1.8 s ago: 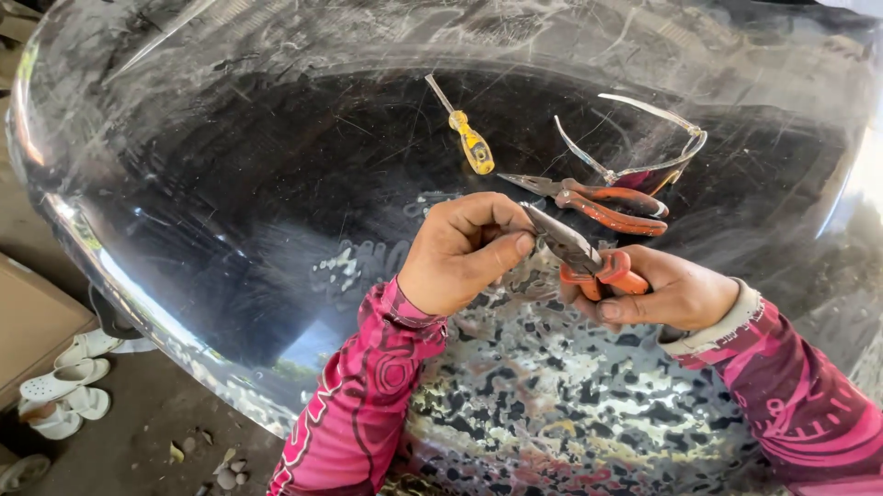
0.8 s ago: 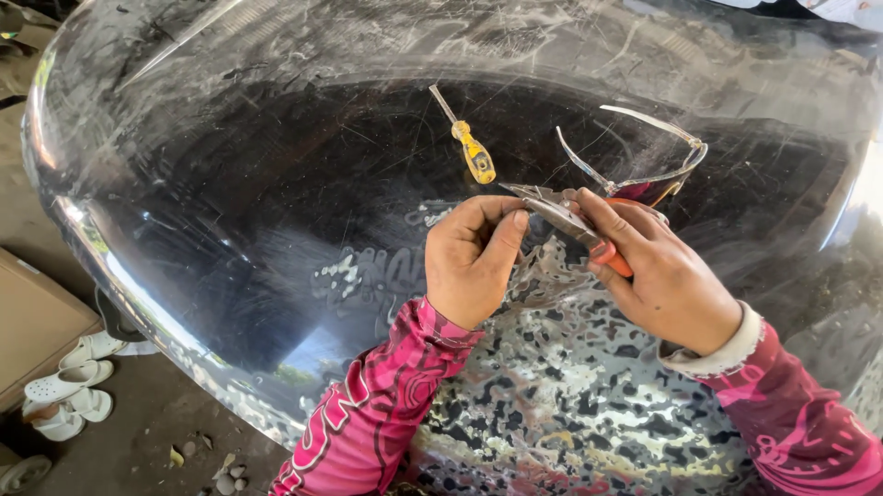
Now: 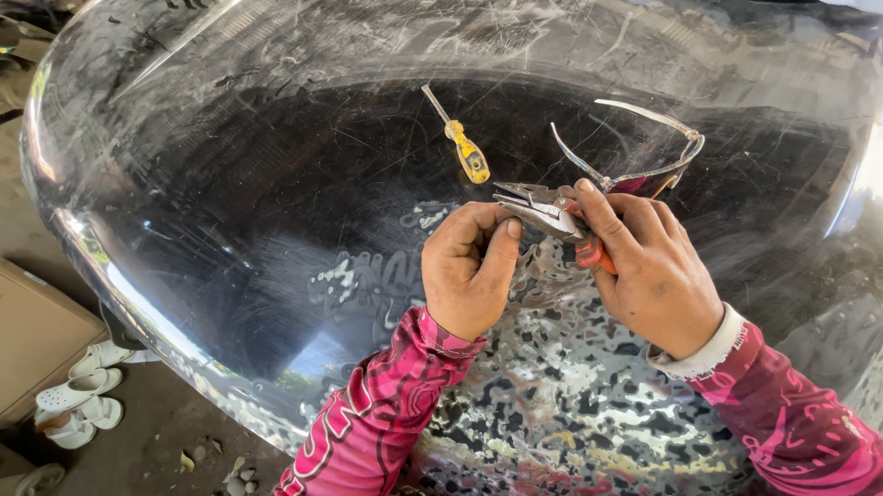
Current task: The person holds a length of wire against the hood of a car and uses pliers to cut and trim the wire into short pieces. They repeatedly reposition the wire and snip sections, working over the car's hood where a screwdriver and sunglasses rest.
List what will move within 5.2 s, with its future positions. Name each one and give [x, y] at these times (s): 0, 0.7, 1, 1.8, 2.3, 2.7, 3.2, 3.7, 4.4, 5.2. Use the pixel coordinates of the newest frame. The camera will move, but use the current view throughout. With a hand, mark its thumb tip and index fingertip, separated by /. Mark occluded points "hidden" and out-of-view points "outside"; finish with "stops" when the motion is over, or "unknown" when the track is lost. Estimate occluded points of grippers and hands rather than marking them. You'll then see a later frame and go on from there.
orange-handled long-nose pliers: [573, 231] [583, 233] [583, 230] [580, 248] [577, 247] [573, 249] [573, 249] [579, 277] [607, 301] [613, 306]
thin metal wire: [526, 209] [526, 211] [526, 211] [532, 232] [522, 219] [521, 220] [519, 219] [524, 277] [541, 297] [564, 329]
left hand: [513, 223]/[517, 220] [516, 224]/[518, 217] [515, 223]/[520, 211] [525, 240]/[518, 226] [513, 226]/[518, 221] [513, 226]/[518, 222] [509, 224]/[512, 221] [514, 274]/[521, 241] [534, 310]/[538, 273] [569, 345]/[552, 313]
right hand: [589, 258]/[583, 180] [592, 257]/[585, 197] [588, 254]/[582, 217] [587, 288]/[576, 248] [586, 275]/[570, 214] [580, 278]/[568, 211] [580, 270]/[575, 216] [589, 291]/[576, 258] [607, 300]/[602, 258] [582, 285]/[582, 258]

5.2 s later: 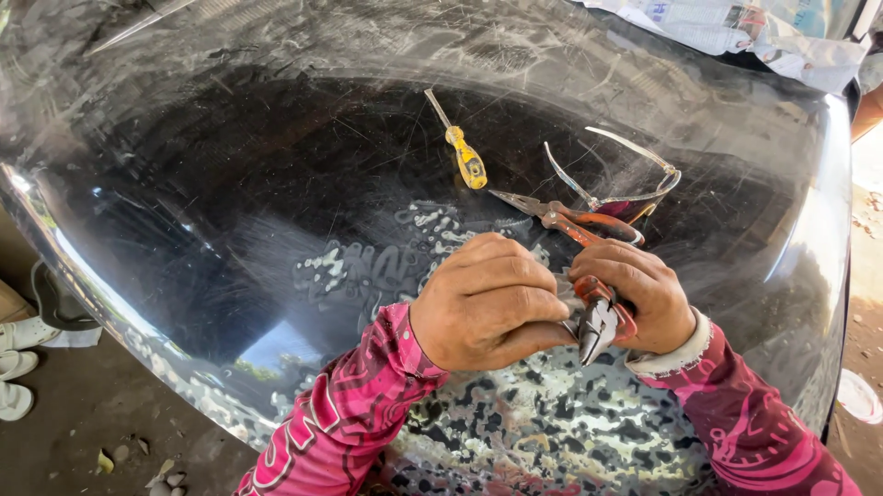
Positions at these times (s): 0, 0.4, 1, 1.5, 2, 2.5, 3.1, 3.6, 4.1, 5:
orange-handled long-nose pliers: [602, 317] [592, 298] [574, 258] [571, 259] [568, 263] [572, 263] [555, 267] [550, 264] [576, 250] [574, 246]
thin metal wire: [570, 328] [544, 275] [515, 215] [535, 231] [531, 230] [530, 234] [530, 237] [529, 237] [536, 233] [528, 224]
left hand: [571, 344]/[563, 311] [555, 312]/[551, 286] [510, 227]/[507, 224] [523, 243]/[525, 234] [520, 242]/[522, 236] [519, 245]/[522, 240] [524, 238]/[525, 222] [523, 235]/[522, 224] [530, 245]/[523, 226] [517, 232]/[513, 232]
right hand: [574, 295]/[578, 269] [585, 301]/[578, 267] [579, 284]/[567, 231] [574, 273]/[573, 208] [565, 285]/[571, 215] [572, 282]/[574, 216] [549, 296]/[557, 241] [542, 286]/[546, 236] [554, 267]/[563, 222] [565, 267]/[548, 239]

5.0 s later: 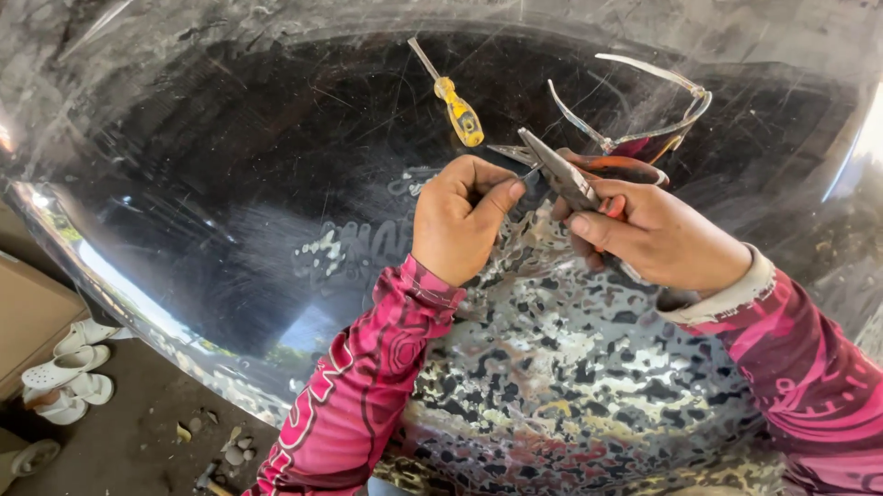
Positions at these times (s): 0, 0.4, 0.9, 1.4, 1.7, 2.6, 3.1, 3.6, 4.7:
orange-handled long-nose pliers: [584, 196] [582, 180] [593, 176] [588, 187] [581, 202] [581, 225] [583, 217] [598, 196] [565, 192]
thin metal wire: [528, 176] [517, 215] [520, 206] [523, 189] [473, 155] [493, 205] [480, 178] [462, 146] [507, 190]
left hand: [517, 187]/[513, 188] [516, 197]/[521, 199] [518, 189]/[519, 191] [512, 198]/[515, 201] [468, 170]/[467, 162] [516, 222]/[522, 198] [475, 185]/[472, 164] [458, 169]/[467, 148] [507, 201]/[511, 181]
right hand: [574, 221]/[553, 191] [578, 196]/[577, 154] [587, 194]/[587, 157] [584, 210]/[580, 183] [576, 234]/[573, 199] [576, 255]/[553, 199] [578, 247]/[566, 195] [587, 223]/[577, 170] [571, 209]/[562, 147]

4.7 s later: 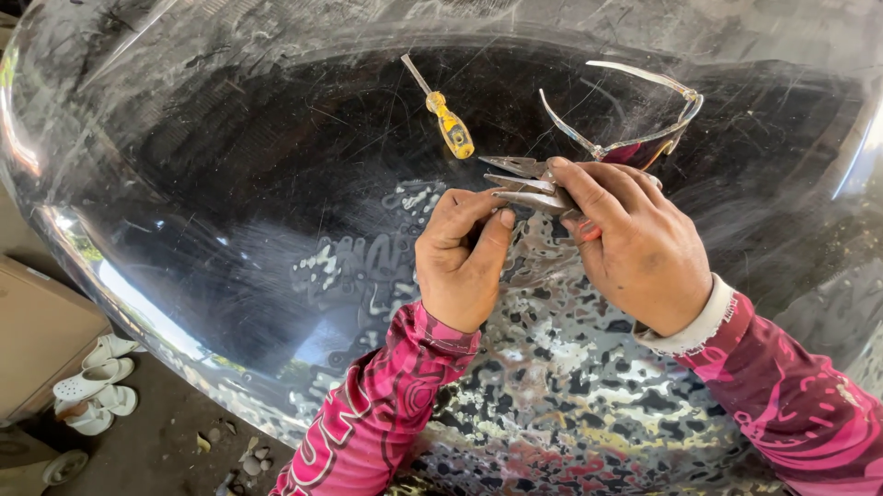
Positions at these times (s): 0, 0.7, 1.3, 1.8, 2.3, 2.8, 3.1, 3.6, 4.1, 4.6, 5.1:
orange-handled long-nose pliers: [566, 205] [568, 206] [568, 209] [575, 227] [573, 270] [567, 267] [568, 244] [564, 230] [560, 225] [567, 226] [554, 231]
thin metal wire: [505, 205] [515, 199] [517, 202] [516, 212] [515, 297] [512, 296] [519, 243] [514, 219] [513, 215] [513, 212] [507, 219]
left hand: [506, 217]/[509, 196] [509, 216]/[512, 193] [510, 215]/[516, 192] [504, 212]/[515, 205] [508, 262]/[515, 239] [505, 261]/[509, 241] [501, 245]/[512, 213] [508, 228]/[511, 220] [507, 223]/[511, 215] [509, 223]/[510, 216] [498, 211]/[507, 232]
right hand: [574, 222]/[559, 159] [570, 228]/[555, 165] [573, 232]/[554, 170] [568, 253]/[563, 205] [561, 300]/[548, 262] [560, 304]/[549, 270] [548, 273]/[554, 204] [571, 243]/[548, 199] [565, 239]/[544, 193] [582, 241]/[557, 190] [580, 246]/[548, 198]

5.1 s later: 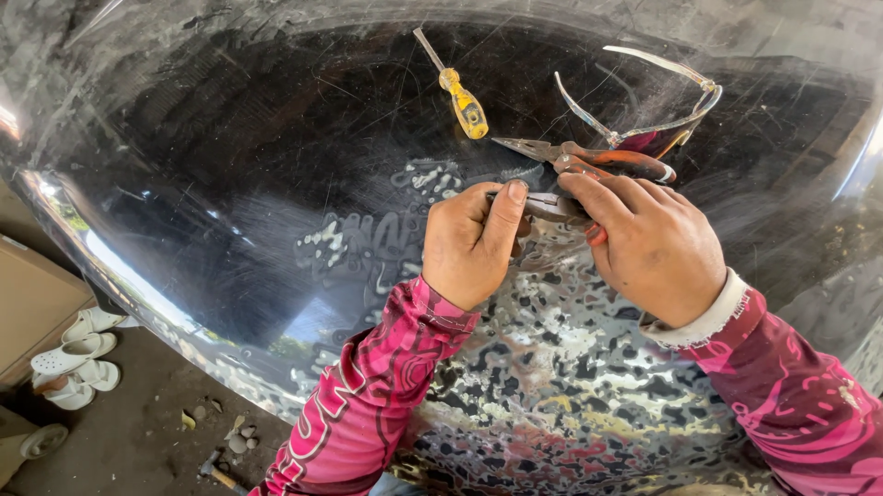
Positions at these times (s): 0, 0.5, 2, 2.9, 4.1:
orange-handled long-nose pliers: [573, 211] [582, 210] [605, 262] [612, 214] [590, 224]
thin metal wire: [526, 196] [531, 193] hidden [512, 173] [521, 193]
left hand: [519, 187]/[523, 210] [523, 197]/[529, 188] [533, 247]/[545, 230] [503, 188]/[507, 179] [517, 194]/[516, 184]
right hand: [597, 227]/[569, 176] [589, 227]/[570, 180] [583, 294]/[569, 265] [605, 251]/[587, 195] [573, 248]/[575, 207]

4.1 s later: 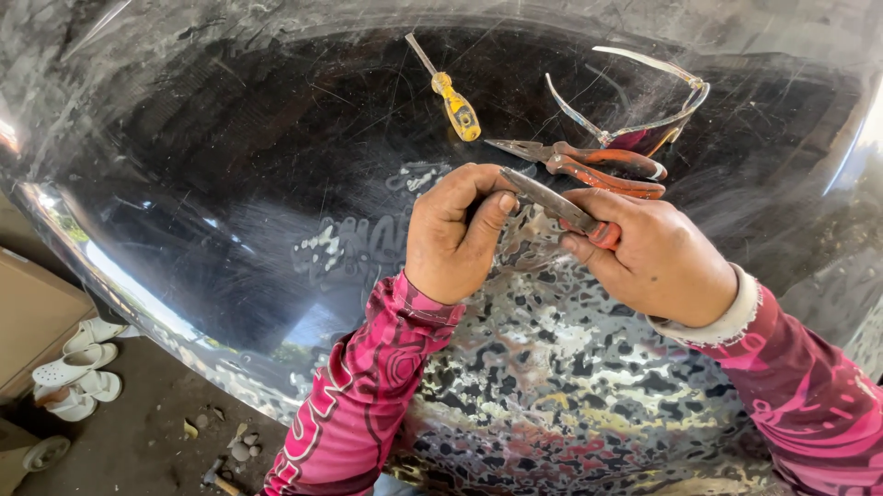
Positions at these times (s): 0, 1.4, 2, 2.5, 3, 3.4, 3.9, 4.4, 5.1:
orange-handled long-nose pliers: [584, 223] [552, 304] [533, 318] [626, 330] [766, 370] [807, 383] outside outside outside
thin metal wire: [515, 194] [480, 281] [493, 315] [582, 307] [734, 334] [780, 344] [879, 392] outside outside
left hand: [511, 196]/[510, 186] [474, 293]/[475, 283] [482, 321]/[484, 311] [569, 324]/[565, 320] [708, 342]/[705, 334] [752, 347]/[753, 339] [847, 383]/[850, 365] [864, 394]/[873, 376] outside
right hand: [567, 248]/[568, 207] [555, 324]/[544, 270] [549, 330]/[528, 279] [637, 350]/[625, 294] [765, 391]/[770, 334] [799, 404]/[817, 346] [874, 437]/outside outside outside

